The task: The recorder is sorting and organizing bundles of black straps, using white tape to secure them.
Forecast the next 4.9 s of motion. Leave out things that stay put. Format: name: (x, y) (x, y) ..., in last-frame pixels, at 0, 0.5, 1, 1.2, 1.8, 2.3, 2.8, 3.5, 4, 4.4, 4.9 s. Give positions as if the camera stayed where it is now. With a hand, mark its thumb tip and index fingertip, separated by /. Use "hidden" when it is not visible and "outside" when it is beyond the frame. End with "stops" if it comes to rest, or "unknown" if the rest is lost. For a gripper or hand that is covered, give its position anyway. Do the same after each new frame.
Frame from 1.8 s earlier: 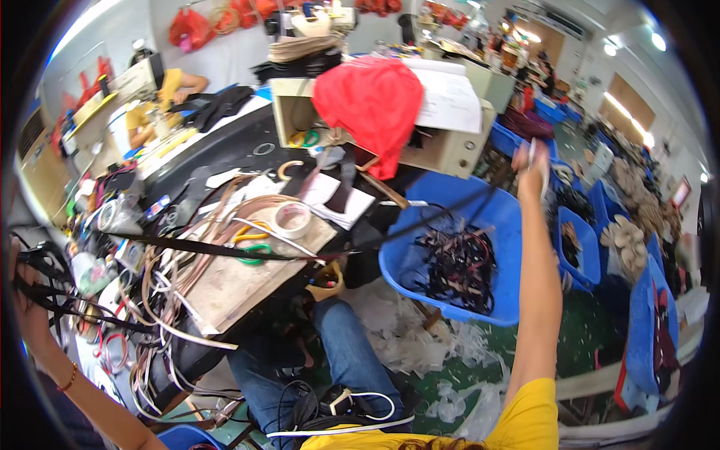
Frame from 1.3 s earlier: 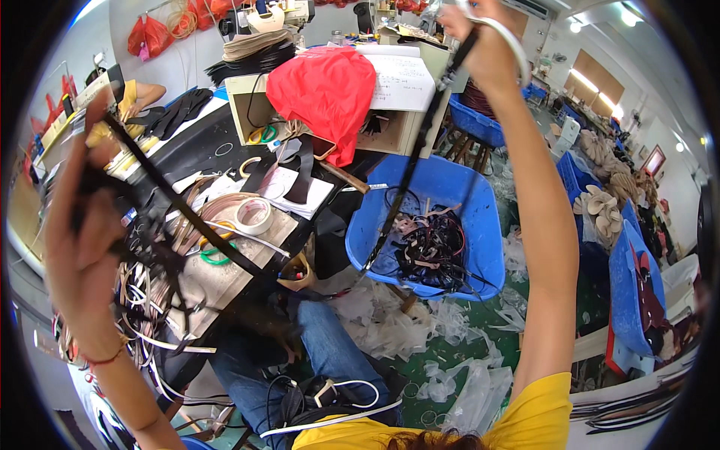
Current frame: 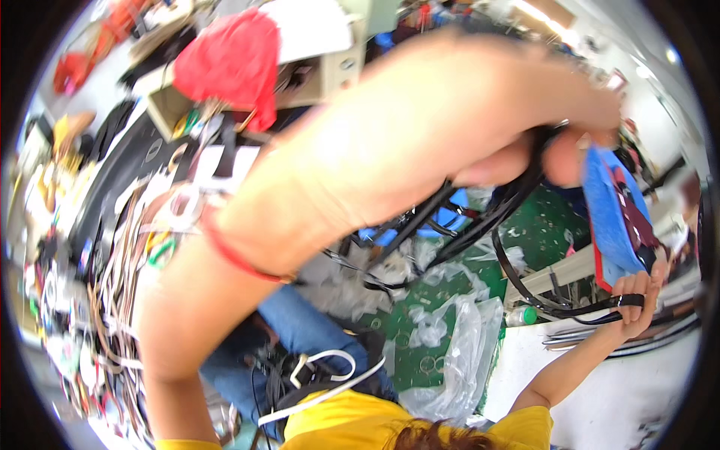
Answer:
long black strap: (461, 231) (403, 260) (299, 307) (288, 313) (290, 316) (280, 321) (284, 321) (295, 319) (269, 352) (270, 363) (288, 327)
thin, nearly used-up white tape roll: (484, 200) (444, 282) (381, 289) (327, 300) (325, 295) (314, 299) (316, 310) (327, 288) stops
left hand: (552, 111)/(559, 109) (392, 272)/(406, 283) (286, 322)/(283, 319) (288, 318)/(281, 315) (282, 318)/(284, 318) (279, 326)/(290, 317) (280, 325)/(288, 320) (282, 325)/(286, 334) (214, 389)/(216, 396) (215, 410)/(212, 410) (277, 332)/(277, 341)
right hand: (652, 282)/(651, 275) (408, 250)/(422, 232) (348, 273)/(353, 273) (297, 292)/(294, 295) (301, 309)/(295, 292) (288, 308)/(271, 295) (288, 321)/(280, 300) (304, 301)/(304, 311) stops

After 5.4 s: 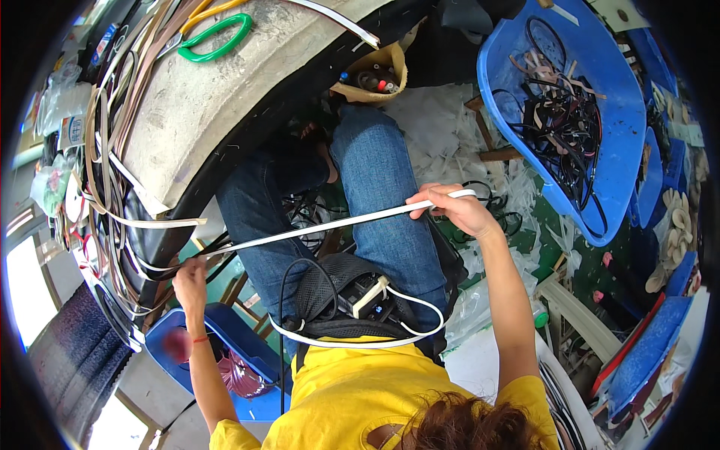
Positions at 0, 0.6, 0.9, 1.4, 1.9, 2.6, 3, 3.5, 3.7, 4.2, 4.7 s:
long black strap: (315, 229) (387, 212) (349, 225) (354, 225) (314, 238) (339, 231) stops
thin, nearly used-up white tape roll: (459, 196) (460, 195) (454, 194) (455, 204) (466, 243) (475, 282) hidden hidden hidden hidden hidden
narrow white tape roll: hidden hidden hidden hidden outside (403, 6) (476, 49) (498, 209) (548, 171) (533, 148) (506, 155)
wide white tape roll: outside outside outside outside outside outside (466, 22) (478, 225) outside outside outside
left hand: (203, 259)/(203, 261) (373, 213)/(361, 216) (297, 235)/(290, 238) (323, 232)/(318, 223) (398, 214)/(395, 211) outside (460, 98)/(445, 68) (438, 264)/(436, 241) (330, 53)/(307, 16) (423, 59)/(458, 22) (478, 159)/(498, 121)
right hand: (429, 193)/(409, 203) (431, 187)/(411, 200) (425, 192)/(405, 204) (416, 204)/(417, 199) (427, 217)/(431, 209) (468, 283)/(479, 278) (492, 122)/(485, 104) (490, 253)/(493, 234) (563, 208)/(553, 201) (557, 180)/(542, 162) (521, 182)/(504, 161)

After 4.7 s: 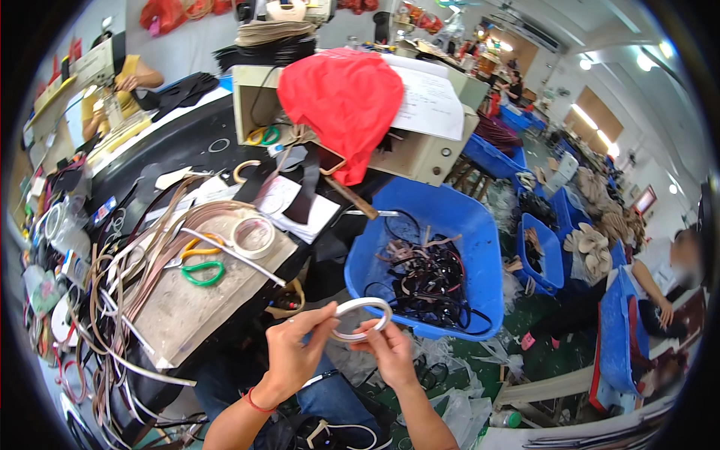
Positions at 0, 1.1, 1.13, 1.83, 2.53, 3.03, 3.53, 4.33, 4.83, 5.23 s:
long black strap: (318, 379) (306, 377) (308, 377) (310, 380) (317, 378) (318, 378) (287, 386) (314, 377) (284, 392) (277, 397)
narrow white tape roll: (360, 318) (406, 369) (405, 369) (363, 373) (373, 372) (371, 372) (368, 369) (366, 355) stops
left hand: (332, 322)/(332, 305) (290, 373)/(283, 375) (295, 375)/(288, 379) (319, 390)/(317, 383) (305, 384)/(306, 391) (305, 384)/(300, 389) (236, 398)/(232, 404) (306, 386)/(303, 389) (225, 413)/(223, 414) (196, 423)/(195, 421)
right hand: (373, 328)/(363, 322) (370, 363)/(371, 356) (368, 364)/(369, 358) (326, 379)/(323, 373) (339, 376)/(340, 372) (347, 367)/(337, 377) (345, 363)/(335, 373) (337, 362)/(330, 372) stops

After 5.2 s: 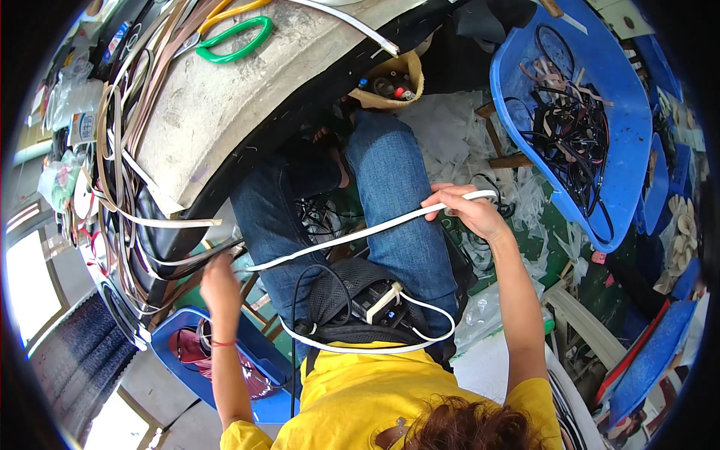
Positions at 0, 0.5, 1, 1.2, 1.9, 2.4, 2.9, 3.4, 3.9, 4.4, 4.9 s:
long black strap: (338, 242) (390, 221) (328, 235) (347, 238) (395, 219) (330, 229) (396, 217) (346, 222) (368, 227) (367, 221) (338, 235)
left hand: (229, 264)/(229, 260) (370, 227)/(358, 232) (212, 272)/(211, 275) (286, 242)/(281, 234) (380, 226)/(371, 228) (215, 260)/(213, 264) (395, 219)/(381, 220) (263, 242)/(256, 248) (346, 224)/(337, 216) (315, 237)/(308, 242) (228, 267)/(224, 264)

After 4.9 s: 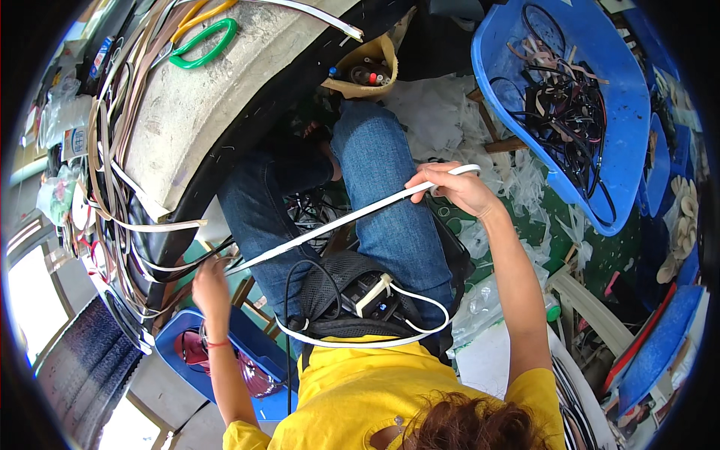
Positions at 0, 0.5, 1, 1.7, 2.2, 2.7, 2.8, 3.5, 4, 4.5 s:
long black strap: (326, 228) (385, 206) (324, 222) (382, 204) (311, 228) (389, 203) (385, 203) (323, 228) (378, 202) (311, 224)
left hand: (222, 267)/(218, 264) (364, 215)/(354, 220) (217, 264)/(215, 275) (360, 215)/(351, 217) (195, 279)/(193, 285) (375, 211)/(366, 216) (368, 210)/(358, 214) (221, 261)/(218, 258) (356, 211)/(345, 216) (199, 271)/(197, 275)

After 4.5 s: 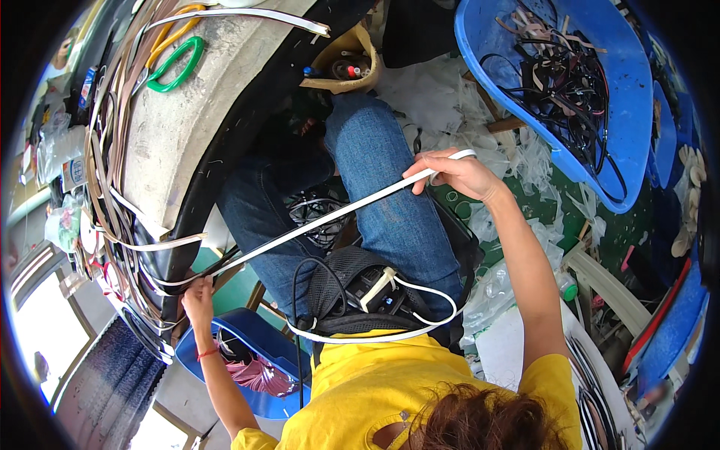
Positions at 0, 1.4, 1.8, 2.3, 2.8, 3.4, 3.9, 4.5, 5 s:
long black strap: (315, 224) (336, 226) (382, 196) (327, 222) (312, 232) (329, 242) (313, 198) (245, 270) (121, 238)
narrow white tape roll: (458, 159) (468, 158) (462, 158) (460, 158) (466, 172) (579, 301) outside hidden hidden
left hand: (211, 278)/(211, 281) (260, 251)/(257, 246) (362, 206)/(350, 214) (228, 274)/(227, 284) (194, 295)/(197, 302) (221, 272)/(220, 270) (237, 265)/(238, 257) (263, 270)/(253, 251) (140, 287)/(130, 290)
right hand: (427, 159)/(409, 176) (433, 159)/(417, 176) (429, 162)/(413, 178) (428, 163)/(412, 176) (424, 183)/(422, 180) (589, 271)/(585, 268) outside (303, 246)/(277, 214) (112, 128)/(72, 111)

